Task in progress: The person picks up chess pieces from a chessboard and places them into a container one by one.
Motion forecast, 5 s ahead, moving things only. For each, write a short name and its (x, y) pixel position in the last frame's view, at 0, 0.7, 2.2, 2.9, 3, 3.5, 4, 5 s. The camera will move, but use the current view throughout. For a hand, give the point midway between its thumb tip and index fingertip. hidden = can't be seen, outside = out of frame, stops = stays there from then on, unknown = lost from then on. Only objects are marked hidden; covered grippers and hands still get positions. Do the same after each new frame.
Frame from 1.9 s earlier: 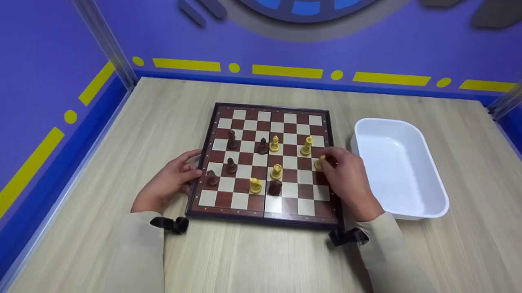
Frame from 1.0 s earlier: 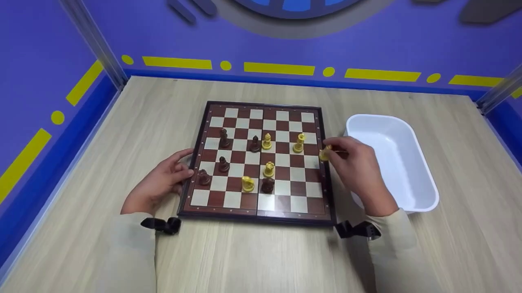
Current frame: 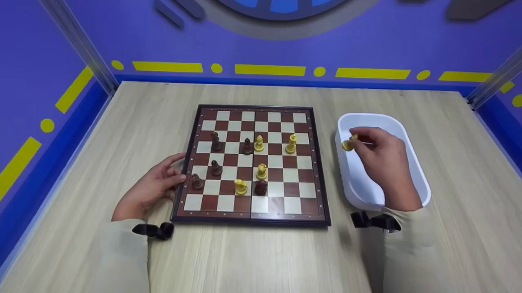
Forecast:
yellow chess bishop: (349, 143) (357, 146) hidden hidden (380, 143) stops
right hand: (355, 139) (361, 141) (356, 139) (333, 127) (330, 128) (316, 130) (304, 134) (296, 143)

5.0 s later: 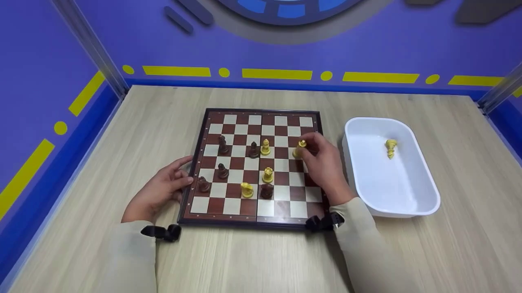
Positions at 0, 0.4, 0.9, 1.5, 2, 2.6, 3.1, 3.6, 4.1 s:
tall yellow chess king: (299, 150) (301, 146) (312, 140) (338, 137) (355, 135) (368, 135) (372, 137) (371, 141) (386, 146)
right hand: (302, 147) (304, 143) (315, 137) (337, 133) (354, 131) (365, 131) (368, 133) stops

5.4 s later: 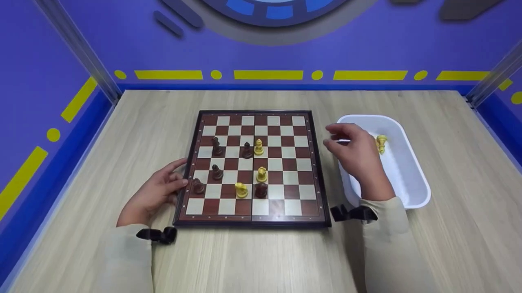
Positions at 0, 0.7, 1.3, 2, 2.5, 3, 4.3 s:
right hand: (329, 138) (303, 155) (286, 175) (272, 186) (265, 189) (262, 191) (268, 181)

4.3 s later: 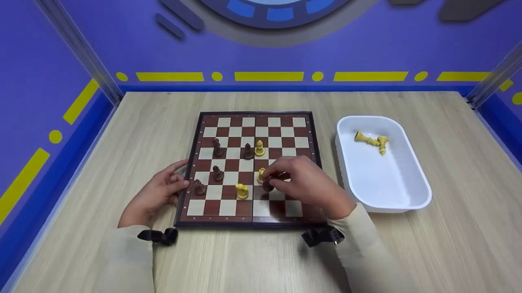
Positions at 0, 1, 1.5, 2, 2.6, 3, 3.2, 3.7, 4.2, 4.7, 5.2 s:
dark brown chess knight: (268, 184) (298, 162) (313, 155) (328, 150) (343, 146) (349, 145) (352, 145) (356, 147) (364, 163) stops
right hand: (269, 182) (302, 160) (316, 153) (332, 147) (346, 143) (353, 143) (356, 141) (359, 144) (360, 143) (350, 145) (339, 145)

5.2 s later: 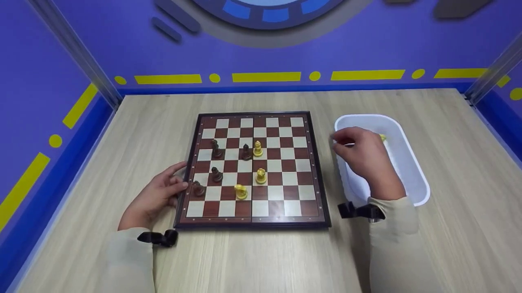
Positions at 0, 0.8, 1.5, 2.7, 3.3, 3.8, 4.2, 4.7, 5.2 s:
yellow chess rook: (261, 176) (261, 176) (261, 176) (261, 176) (260, 175) (260, 175) (263, 171) (270, 166) (280, 162)
right hand: (336, 144) (311, 150) (290, 159) (265, 175) (259, 177) (260, 176) (263, 171) (269, 166) (279, 162)

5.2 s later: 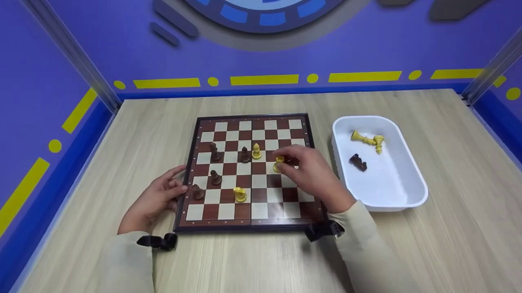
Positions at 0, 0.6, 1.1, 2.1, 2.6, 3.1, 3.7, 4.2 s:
yellow chess rook: (279, 164) (297, 155) (311, 148) (337, 139) (345, 139) (347, 141) (349, 166) (349, 166)
right hand: (277, 164) (296, 154) (311, 147) (337, 138) (344, 137) (349, 139) (351, 140) (339, 141)

